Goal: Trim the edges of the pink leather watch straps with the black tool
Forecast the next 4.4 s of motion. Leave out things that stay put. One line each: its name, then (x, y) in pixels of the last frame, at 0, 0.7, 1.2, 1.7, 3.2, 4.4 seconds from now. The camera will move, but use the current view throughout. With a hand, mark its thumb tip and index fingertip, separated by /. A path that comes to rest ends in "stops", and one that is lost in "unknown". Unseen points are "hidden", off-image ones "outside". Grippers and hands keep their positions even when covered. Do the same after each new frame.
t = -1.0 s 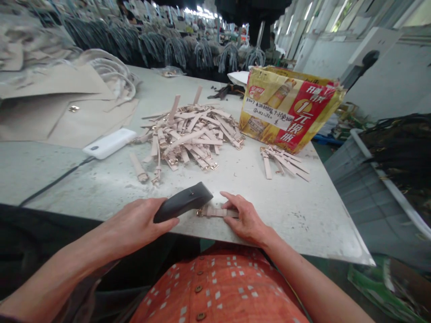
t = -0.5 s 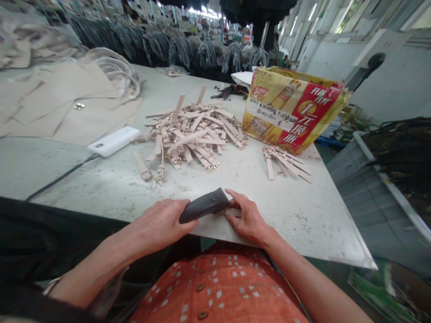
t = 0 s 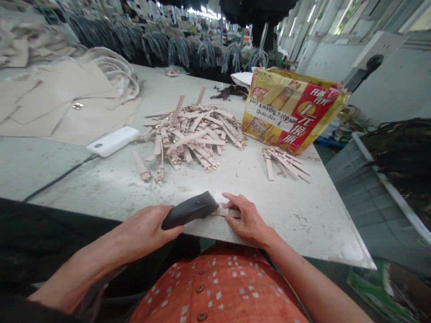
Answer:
black electric trimmer: (190, 210) (200, 211) (175, 204) (158, 222) (168, 233) (191, 218)
pink buckled leather strap: (227, 213) (230, 212) (252, 182) (283, 156) stops
pink buckled leather strap: (141, 165) (141, 165) (141, 165) (141, 165) (218, 205) (225, 209)
left hand: (182, 226)/(173, 231) (187, 227)/(182, 231) (168, 220)/(163, 222) (150, 240)/(146, 244) (161, 252)/(158, 255) (176, 234)/(176, 230)
right hand: (229, 220)/(218, 195) (227, 220)/(219, 195) (252, 186)/(249, 171) (194, 176)/(190, 163) (218, 213)/(208, 207) (223, 218)/(213, 202)

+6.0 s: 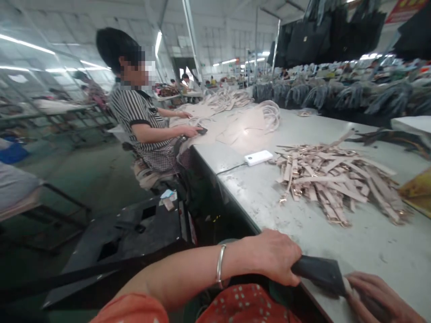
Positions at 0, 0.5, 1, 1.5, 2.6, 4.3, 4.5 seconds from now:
black electric trimmer: (318, 271) (311, 263) (327, 274) (296, 255) (300, 257) (303, 260) (316, 262)
pink buckled leather strap: (350, 288) (344, 283) (337, 278) (331, 274) (341, 284) (347, 286) (356, 291)
left hand: (301, 286)/(290, 268) (298, 280)/(284, 261) (308, 294)/(294, 274) (283, 261)/(276, 258) (284, 260)/(279, 254) (285, 260)/(279, 257) (294, 265)/(291, 261)

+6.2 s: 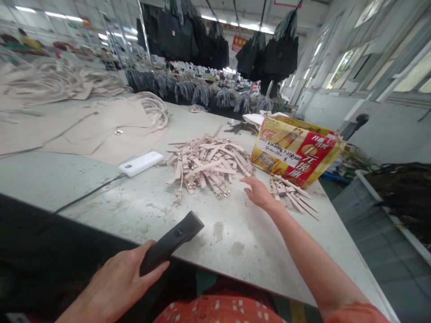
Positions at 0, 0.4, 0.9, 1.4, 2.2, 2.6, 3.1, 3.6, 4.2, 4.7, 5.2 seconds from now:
black electric trimmer: (172, 241) (172, 248) (176, 249) (178, 249) (192, 237) (205, 231) (196, 231) (212, 223) (214, 229) (206, 232) (203, 220)
pink buckled leather strap: hidden (226, 197) (219, 228) (221, 232) (229, 231) (233, 233) (232, 234) (236, 233) (239, 233) (236, 231) (227, 227)
left hand: (166, 260)/(159, 261) (165, 267)/(162, 265) (170, 267)/(164, 267) (170, 268)/(165, 266) (179, 252)/(176, 251) (192, 244)/(188, 245) (184, 243)/(178, 246) (201, 235)/(195, 235) (203, 242)/(198, 242) (193, 247)/(189, 247) (192, 235)/(186, 237)
right hand: (247, 189)/(239, 184) (233, 205)/(227, 199) (230, 237)/(215, 232) (226, 237)/(223, 239) (233, 238)/(227, 231) (233, 239)/(230, 236) (233, 241)/(229, 223) (233, 239)/(231, 220) (232, 238)/(230, 220) (232, 237)/(228, 222) (232, 231)/(228, 227)

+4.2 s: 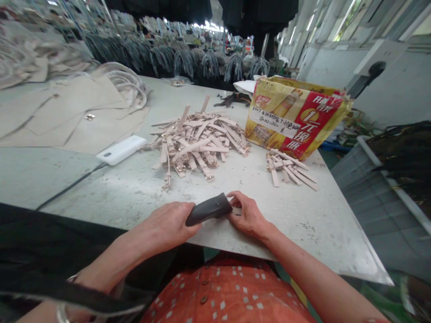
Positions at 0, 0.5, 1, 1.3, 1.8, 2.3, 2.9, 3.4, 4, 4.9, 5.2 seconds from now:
black electric trimmer: (209, 209) (201, 213) (196, 202) (182, 209) (193, 221) (190, 216) (194, 215) (196, 210) (196, 208) (192, 208) (194, 211)
pink buckled leather strap: (235, 210) (232, 208) (223, 206) (221, 212) (226, 214) (223, 212) (225, 212) (226, 213) (229, 211) (228, 208) (227, 212)
left hand: (198, 222)/(194, 222) (188, 228)/(184, 227) (185, 217)/(181, 219) (174, 228)/(166, 231) (177, 239)/(176, 237) (177, 234)/(175, 231) (182, 232)/(181, 226) (185, 227)/(179, 226) (186, 224)/(180, 224) (185, 223)/(177, 227) (183, 227)/(176, 228)
right hand: (229, 214)/(225, 199) (229, 214)/(224, 200) (228, 209)/(224, 205) (230, 211)/(228, 217) (228, 218)/(224, 217) (223, 216)/(219, 215) (227, 209)/(226, 213) (223, 211)/(225, 216) (231, 216)/(224, 205) (231, 214)/(223, 199) (232, 218)/(220, 196)

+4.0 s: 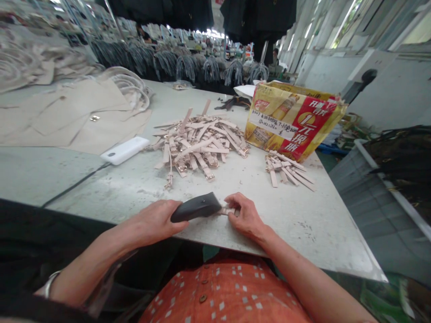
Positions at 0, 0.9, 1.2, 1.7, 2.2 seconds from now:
right hand: (230, 216)/(223, 205) (230, 215)/(222, 199) (231, 218)/(219, 197) (228, 217)/(226, 214) (229, 220)/(229, 211)

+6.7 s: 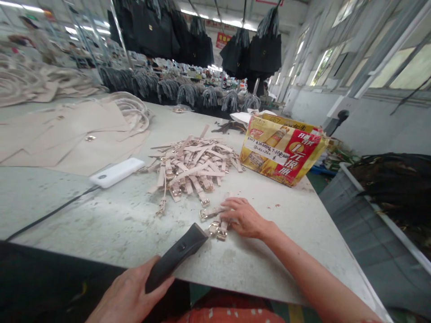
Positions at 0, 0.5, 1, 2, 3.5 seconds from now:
black electric trimmer: (177, 256) (174, 264) (191, 258) (200, 251) (194, 252)
pink buckled leather strap: (224, 226) (225, 242) (230, 246) stops
left hand: (169, 273)/(167, 277) (167, 284)/(163, 285) (183, 277)/(175, 281) (187, 270)/(181, 272) (182, 274)/(176, 276)
right hand: (233, 222)/(220, 221) (225, 247)/(224, 244) (224, 253)/(220, 248) (232, 248)/(228, 251) (229, 250)/(223, 251)

